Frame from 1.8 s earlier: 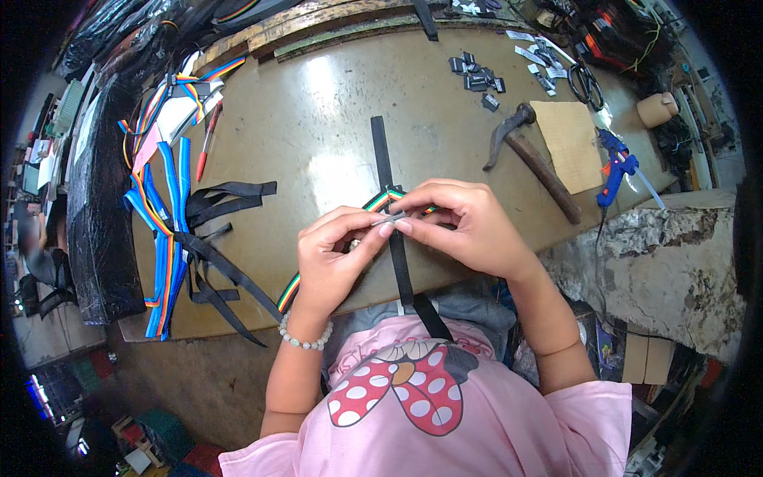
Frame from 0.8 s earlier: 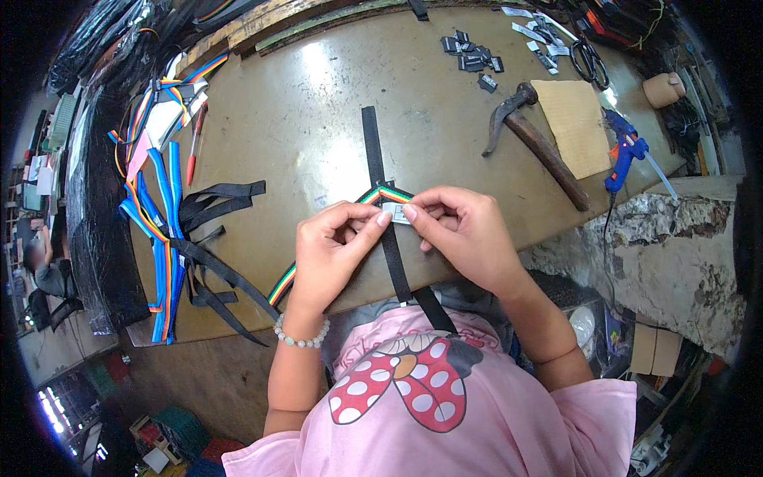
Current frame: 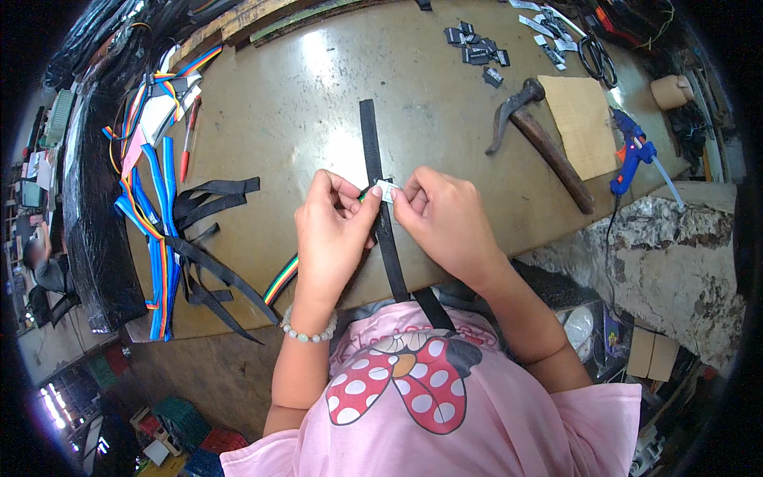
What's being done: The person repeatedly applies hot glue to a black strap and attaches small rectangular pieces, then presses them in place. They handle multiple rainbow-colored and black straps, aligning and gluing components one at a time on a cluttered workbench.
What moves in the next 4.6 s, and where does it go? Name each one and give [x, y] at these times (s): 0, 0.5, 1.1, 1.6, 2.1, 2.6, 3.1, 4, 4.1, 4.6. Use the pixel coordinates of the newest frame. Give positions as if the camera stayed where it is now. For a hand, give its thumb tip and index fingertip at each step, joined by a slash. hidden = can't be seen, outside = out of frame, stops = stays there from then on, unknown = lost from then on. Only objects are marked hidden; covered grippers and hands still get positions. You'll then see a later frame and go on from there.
green, yellow and red striped strap: [367, 192] [367, 192] [363, 199] [374, 195] [386, 195] [361, 205] [383, 194] [388, 197] [390, 198] [384, 196]
black strap: [384, 219] [384, 219] [384, 219] [409, 162] [381, 141] [373, 139] [373, 139] [376, 153] [377, 165] [386, 133]
claw hammer with wooden handle: [538, 135] [538, 135] [538, 135] [538, 135] [539, 137] [436, 198] [525, 127] [531, 152] stops
left hand: [376, 190]/[352, 198] [341, 202]/[334, 194] [368, 208]/[361, 194] [377, 197]/[360, 193] [374, 195]/[378, 178] [328, 186]/[323, 162] [399, 197]/[365, 192] [377, 198]/[360, 193] [372, 201]/[360, 194] [366, 218]/[349, 194]
right hand: [398, 195]/[412, 200] [398, 201]/[398, 193] [399, 204]/[398, 195] [376, 161]/[375, 155] [508, 138]/[542, 102] [437, 219]/[432, 194] [511, 137]/[515, 128] [355, 130]/[354, 125] [361, 138]/[352, 126] [402, 98]/[397, 70]

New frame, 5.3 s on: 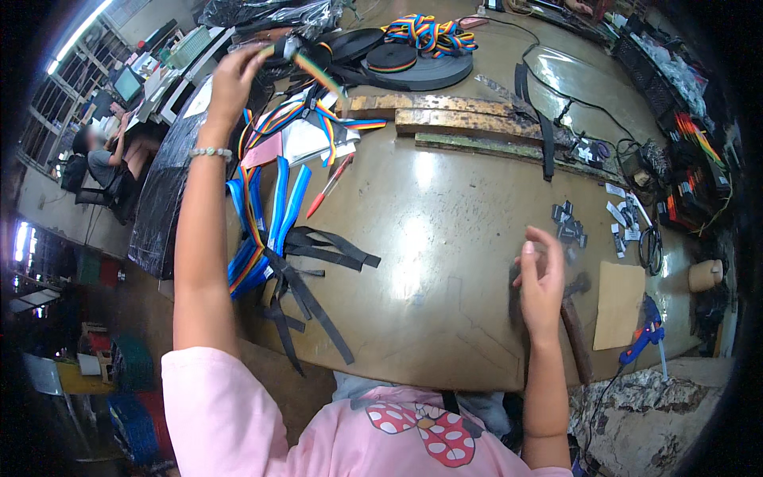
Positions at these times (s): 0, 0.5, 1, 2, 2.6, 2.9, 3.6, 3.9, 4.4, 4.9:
green, yellow and red striped strap: [298, 57] [315, 104] [304, 90] [318, 118] stops
black strap: [274, 55] [304, 88] [325, 87] [311, 97] stops
black strap: [540, 119] [540, 119] [540, 119] [531, 123] [514, 142] [472, 275] [428, 277] [432, 274] [432, 280] [436, 282]
blue hot glue gun: [650, 330] [650, 330] [650, 330] [650, 330] [650, 330] [650, 330] [650, 330] [650, 330] [504, 301] [485, 298]
left hand: [262, 62]/[259, 50] [279, 109]/[278, 96] [278, 100]/[272, 96] [546, 153]/[519, 153] [503, 183]/[485, 200] [438, 356]/[428, 355] [413, 386]/[422, 363] stops
right hand: [525, 245]/[527, 232] [500, 261]/[499, 255] [496, 267]/[497, 259] [504, 331]/[500, 323] [638, 436]/[614, 452] [480, 292]/[466, 284] [457, 197]/[472, 177] [636, 344]/[640, 354] [517, 321]/[532, 281] [488, 314]/[502, 275]

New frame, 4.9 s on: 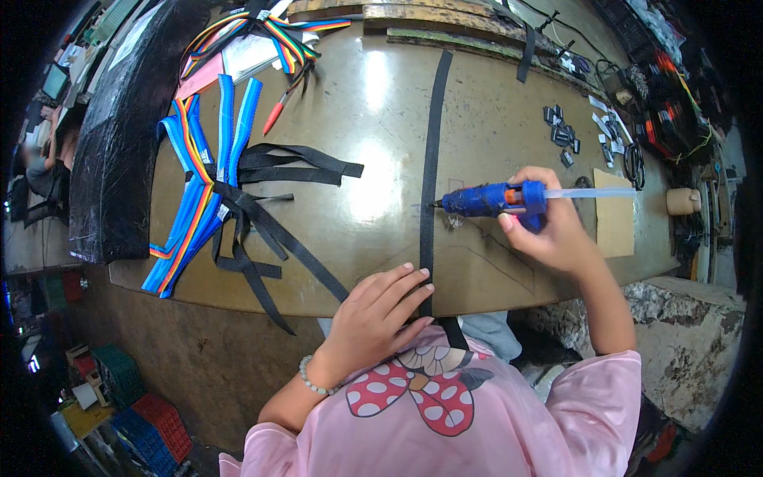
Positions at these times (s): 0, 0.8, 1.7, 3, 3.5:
blue hot glue gun: [501, 200] [495, 202] [640, 243] stops
blue, orange and yellow striped strap: [206, 185] [206, 185] [198, 181] [423, 202] [426, 202]
left hand: [424, 320]/[427, 287] [426, 320]/[435, 286] [191, 198]/[187, 189] [410, 209]/[402, 200] [408, 215]/[420, 198]
right hand: [500, 220]/[511, 175] [522, 216]/[524, 186] [427, 441]/[354, 401] [434, 208]/[443, 206] [537, 256]/[549, 269]

